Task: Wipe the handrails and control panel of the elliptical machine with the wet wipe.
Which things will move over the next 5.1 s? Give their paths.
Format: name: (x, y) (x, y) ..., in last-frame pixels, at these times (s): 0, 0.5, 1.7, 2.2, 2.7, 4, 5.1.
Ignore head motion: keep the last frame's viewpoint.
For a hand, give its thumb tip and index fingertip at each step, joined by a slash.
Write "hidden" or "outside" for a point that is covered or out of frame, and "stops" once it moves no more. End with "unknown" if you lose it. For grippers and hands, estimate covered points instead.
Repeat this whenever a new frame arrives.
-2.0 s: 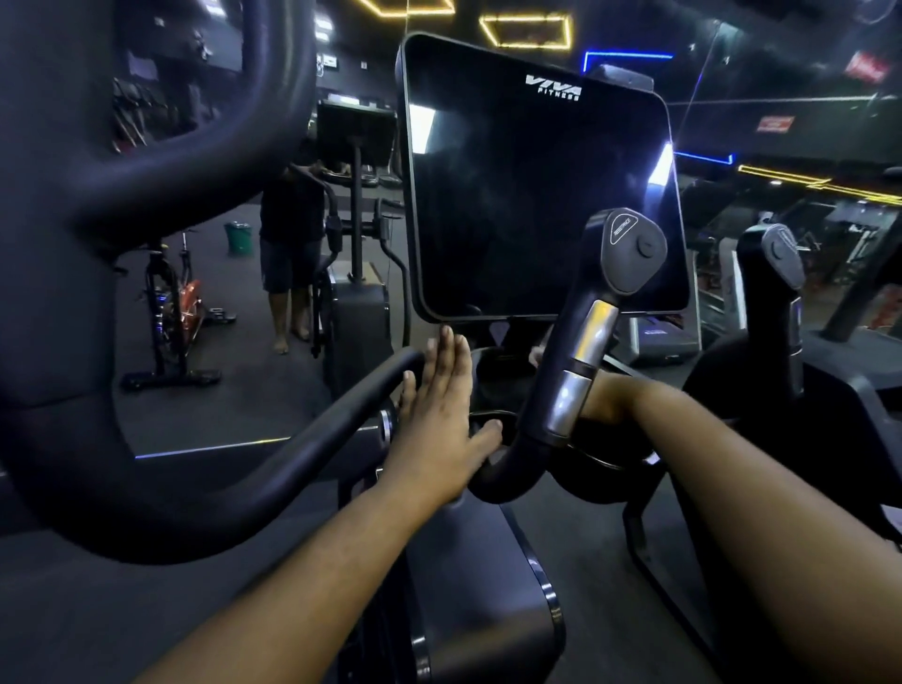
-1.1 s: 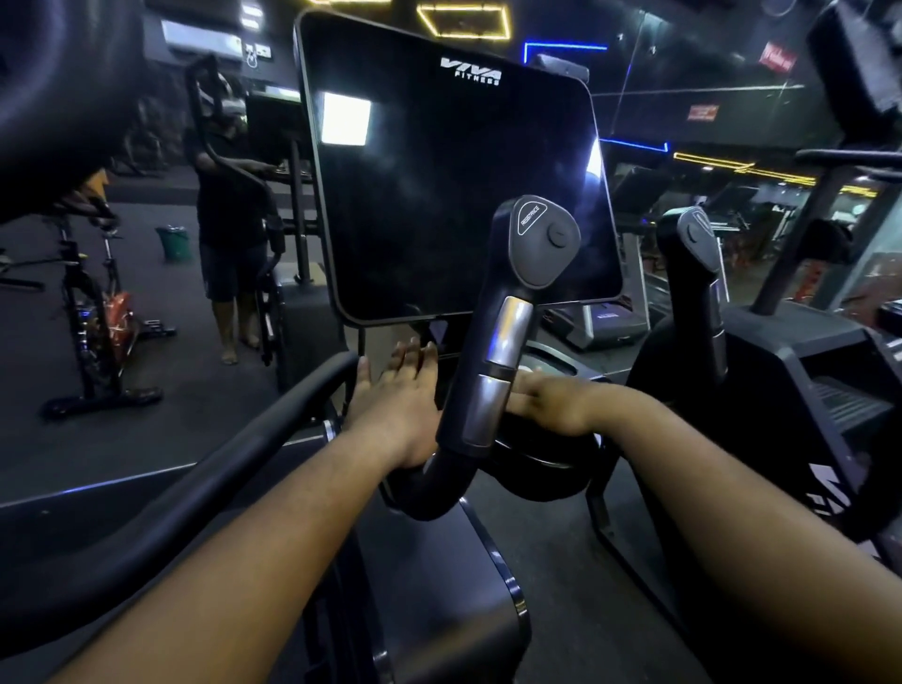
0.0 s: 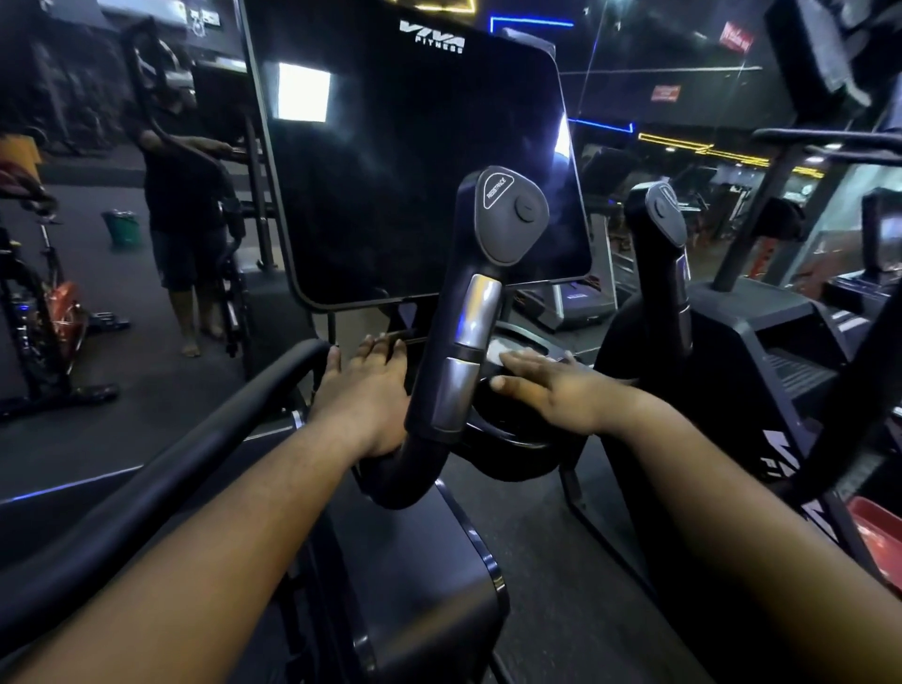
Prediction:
white wet wipe: (502, 351) (475, 443) (521, 367) (496, 356) (530, 438) (531, 421) (513, 357)
left hand: (414, 398)/(401, 333) (421, 392)/(403, 338) (417, 402)/(405, 340) (416, 401)/(404, 339) (416, 397)/(403, 340) (416, 397)/(404, 341) (425, 393)/(411, 349)
right hand: (494, 384)/(491, 355) (483, 544)/(467, 441) (519, 397)/(522, 361) (479, 377)/(480, 355) (519, 586)/(522, 428) (549, 521)/(531, 408) (497, 380)/(511, 348)

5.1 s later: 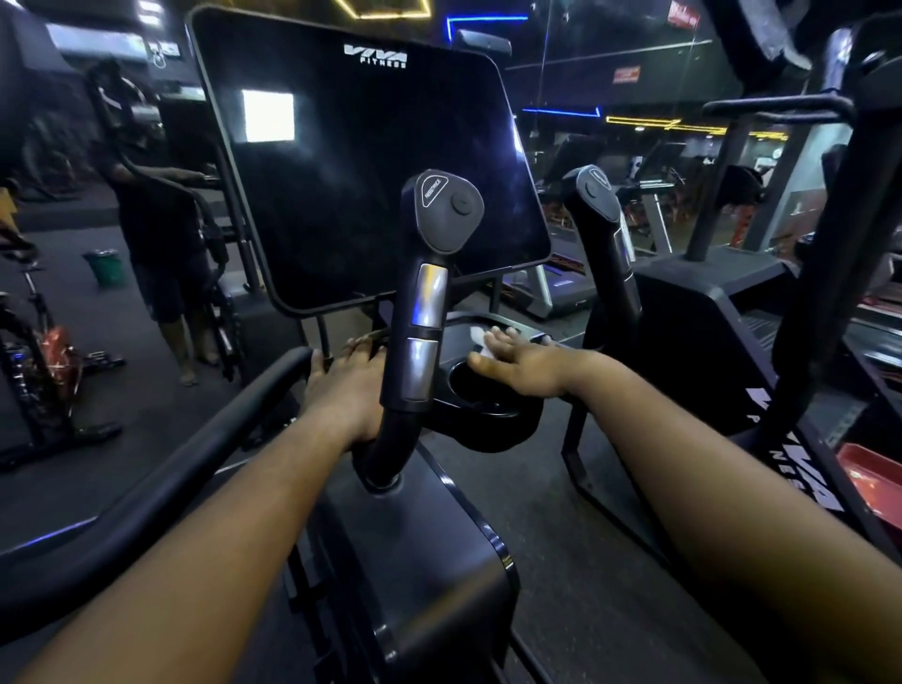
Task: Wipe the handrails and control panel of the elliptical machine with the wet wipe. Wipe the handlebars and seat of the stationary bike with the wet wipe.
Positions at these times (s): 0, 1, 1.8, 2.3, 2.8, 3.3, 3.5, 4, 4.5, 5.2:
white wet wipe: (483, 340) (425, 616) outside hidden hidden hidden hidden hidden hidden hidden
left hand: (407, 383)/(390, 345) (379, 596)/(382, 561) outside unknown
right hand: (470, 362)/(483, 332) (423, 598)/(437, 586) outside unknown

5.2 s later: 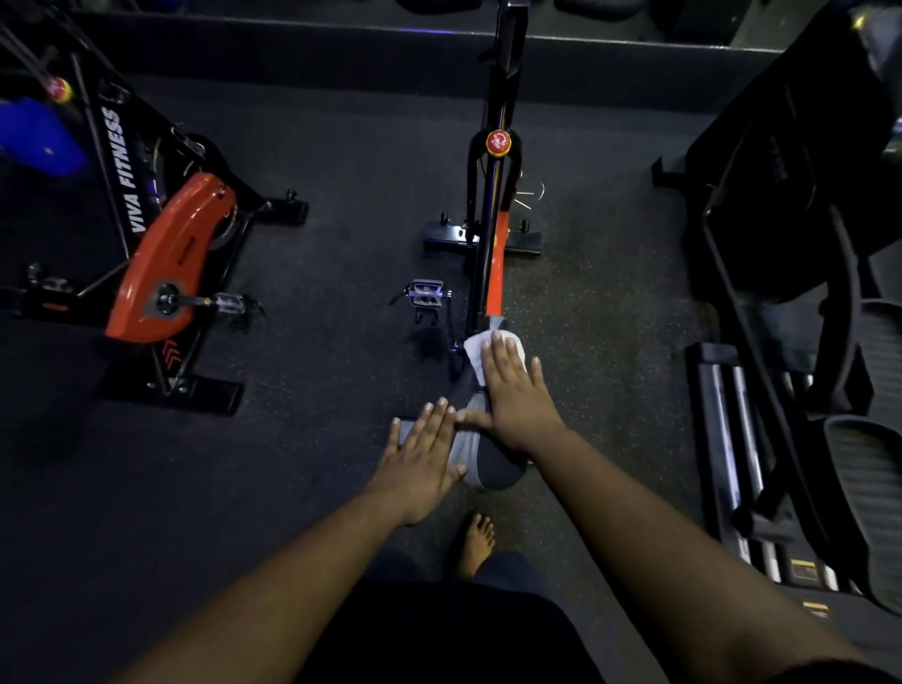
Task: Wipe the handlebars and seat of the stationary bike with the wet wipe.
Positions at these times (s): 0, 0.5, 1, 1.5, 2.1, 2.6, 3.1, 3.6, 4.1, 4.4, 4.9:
white wet wipe: (492, 354) (486, 326) (447, 414) (477, 460) (496, 415) (498, 387) (503, 423) (490, 331) (460, 382) (443, 448) (488, 438)
left hand: (461, 461)/(448, 408) (460, 464)/(448, 407) (420, 462)/(399, 385) (431, 474)/(421, 390) (452, 468)/(449, 405) (451, 468)/(452, 406) (452, 470)/(452, 406) (442, 467)/(425, 402) (426, 464)/(399, 382) (421, 484)/(407, 389) (448, 457)/(442, 400)
right hand: (454, 413)/(489, 342) (452, 385)/(483, 317) (425, 491)/(439, 420) (442, 548)/(463, 460) (450, 476)/(501, 406) (446, 445)/(503, 372) (463, 486)/(507, 413) (442, 391)/(482, 323) (416, 463)/(440, 385) (425, 548)/(429, 463) (456, 514)/(477, 433)

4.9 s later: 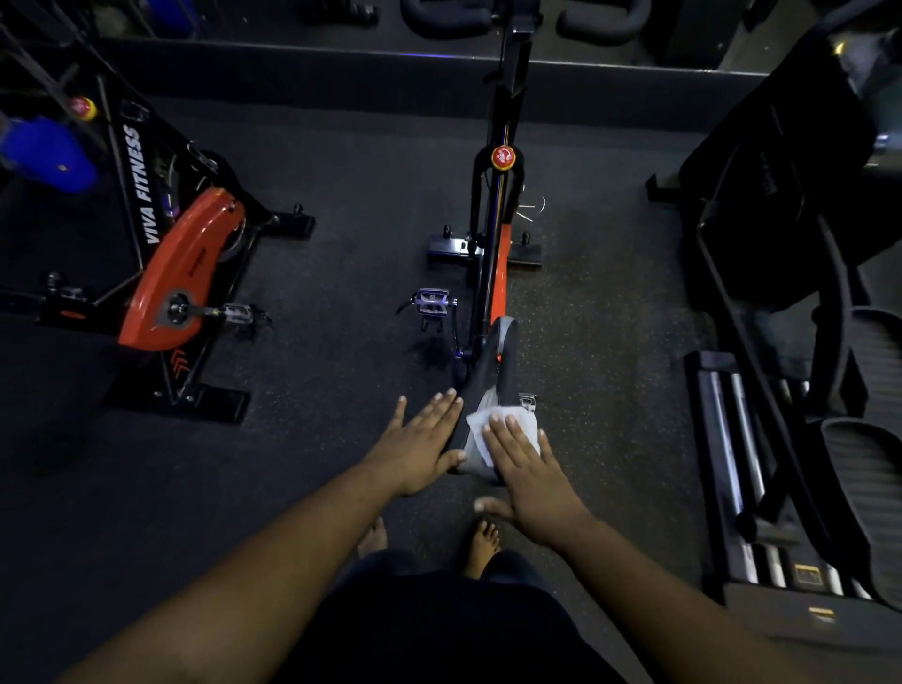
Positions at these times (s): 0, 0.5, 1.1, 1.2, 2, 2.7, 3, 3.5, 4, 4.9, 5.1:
white wet wipe: (502, 432) (514, 428) (389, 396) (363, 380) (385, 263) (426, 253) (476, 304) (488, 336) (487, 336) (487, 342) (490, 314)
left hand: (463, 450)/(456, 396) (463, 450)/(456, 399) (387, 386)/(398, 420) (365, 373)/(372, 399) (381, 256)/(387, 259) (420, 247)/(424, 240) (446, 264)/(466, 262) (478, 260)/(510, 253) (479, 248)/(509, 240) (479, 244)/(508, 239) (476, 230)/(508, 224)
right hand: (473, 504)/(491, 428) (476, 490)/(516, 417) (387, 437)/(377, 380) (359, 424)/(360, 365) (380, 289)/(386, 283) (415, 252)/(423, 262) (464, 319)/(478, 302) (459, 340)/(487, 340) (464, 349)/(491, 337) (468, 346)/(483, 340) (476, 311)/(491, 313)

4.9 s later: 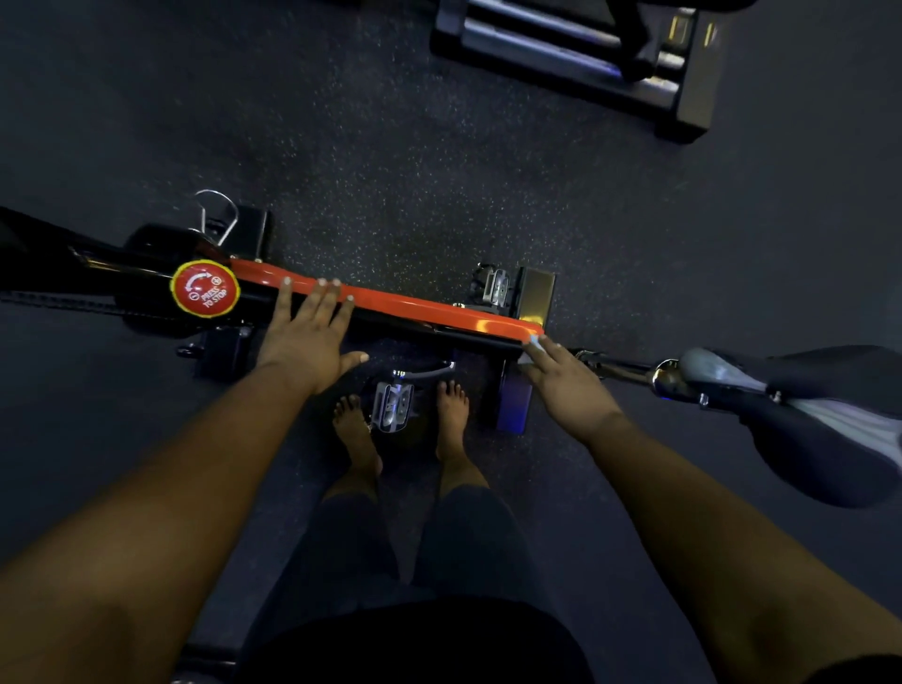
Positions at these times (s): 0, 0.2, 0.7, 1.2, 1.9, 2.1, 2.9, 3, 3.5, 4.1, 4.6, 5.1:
white wet wipe: (533, 348) (528, 349) (312, 316) (149, 317) (199, 275) (185, 268) (176, 269) (190, 278) outside outside outside outside
left hand: (365, 346)/(345, 287) (369, 359)/(347, 292) (277, 425)/(183, 306) outside outside outside outside outside unknown
right hand: (543, 379)/(524, 353) (527, 374)/(517, 345) (342, 335)/(309, 312) (176, 342)/(129, 302) (273, 335)/(183, 279) (209, 329)/(175, 291) (225, 326)/(160, 272) (231, 323)/(187, 266) outside outside outside outside

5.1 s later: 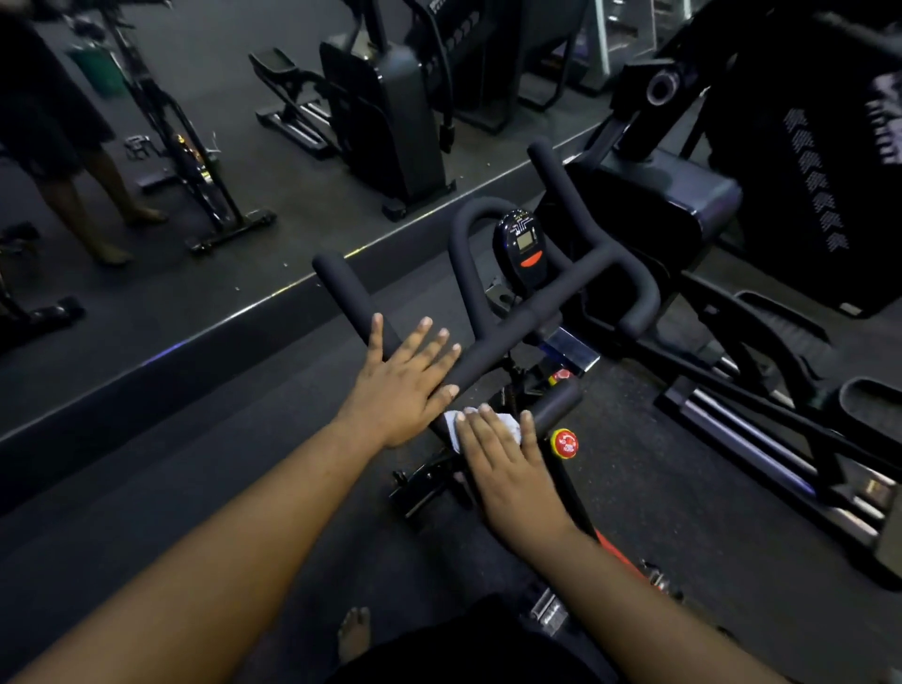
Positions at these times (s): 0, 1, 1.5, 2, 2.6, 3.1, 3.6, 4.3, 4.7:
white wet wipe: (481, 429) (384, 351) (510, 309) (450, 411) (502, 420) (579, 360) (565, 350) (600, 352) (633, 295)
left hand: (454, 385)/(453, 341) (344, 310)/(359, 258) (439, 357)/(441, 284) (427, 345)/(442, 287) (441, 338)/(438, 279) (522, 363)/(492, 291) (517, 362)/(497, 297) (518, 357)/(485, 294) (530, 326)/(482, 267)
right hand: (471, 469)/(466, 416) (401, 397)/(393, 357) (529, 356)/(516, 303) (468, 454)/(445, 405) (468, 471)/(492, 423) (607, 387)/(577, 352) (572, 400)/(564, 346) (628, 371)/(604, 338) (626, 335)/(624, 304)

